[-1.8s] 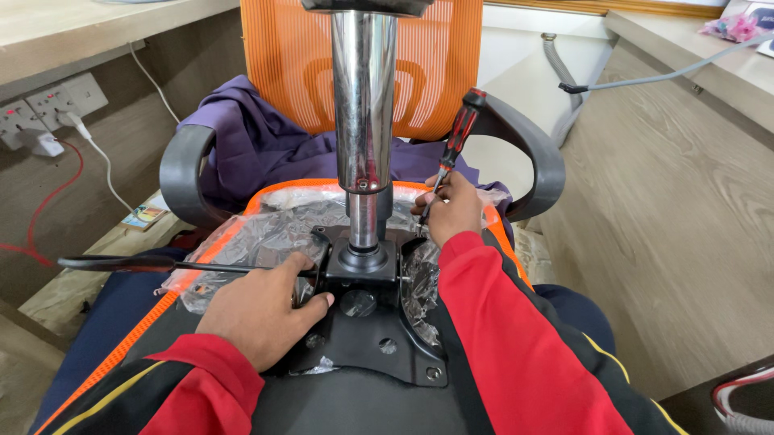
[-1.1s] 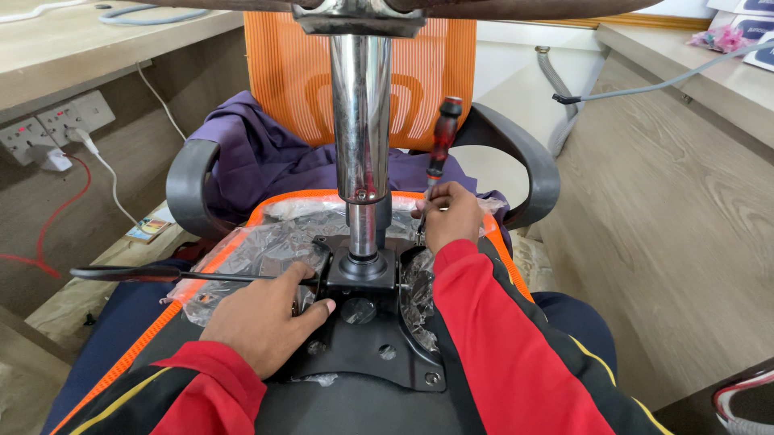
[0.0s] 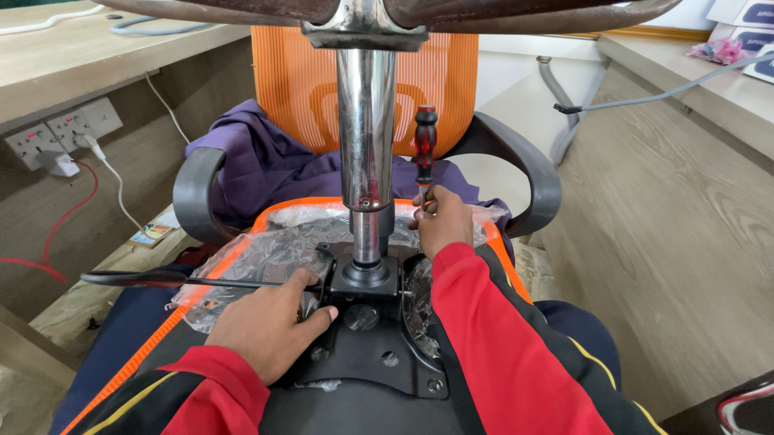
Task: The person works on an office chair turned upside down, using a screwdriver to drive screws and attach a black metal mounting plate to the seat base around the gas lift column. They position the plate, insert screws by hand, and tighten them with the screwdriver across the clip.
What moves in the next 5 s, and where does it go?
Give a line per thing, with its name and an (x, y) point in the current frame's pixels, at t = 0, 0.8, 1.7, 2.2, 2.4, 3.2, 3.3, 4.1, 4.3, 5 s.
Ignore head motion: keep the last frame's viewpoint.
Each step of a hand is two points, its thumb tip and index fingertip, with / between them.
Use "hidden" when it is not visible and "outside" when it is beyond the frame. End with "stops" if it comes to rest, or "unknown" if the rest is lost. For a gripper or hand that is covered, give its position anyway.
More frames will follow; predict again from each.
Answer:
red and black screwdriver: (424, 173) (451, 177) (422, 169) (429, 169) (431, 168) (424, 170) (424, 169) (426, 170) (432, 170) (440, 170)

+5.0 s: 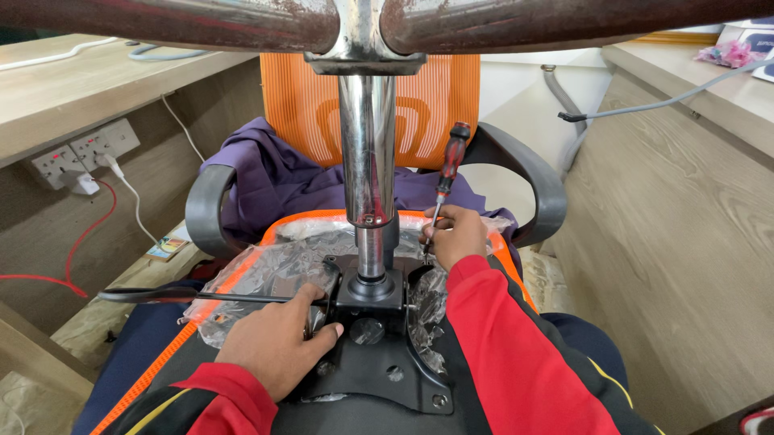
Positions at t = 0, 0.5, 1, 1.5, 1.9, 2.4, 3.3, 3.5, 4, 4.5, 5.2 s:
red and black screwdriver: (445, 184) (415, 201) (460, 185) (468, 185) (452, 185) (438, 183) (431, 184) (430, 185) (434, 184) (424, 186) (439, 184)
right hand: (431, 229)/(427, 216) (429, 233)/(421, 225) (439, 228)/(439, 213) (438, 221)/(446, 213) (425, 225)/(441, 219) (420, 231)/(434, 221) (417, 226)/(421, 222) (418, 231)/(428, 219) (431, 230)/(421, 220) (420, 231)/(426, 221) (431, 225)/(427, 224)

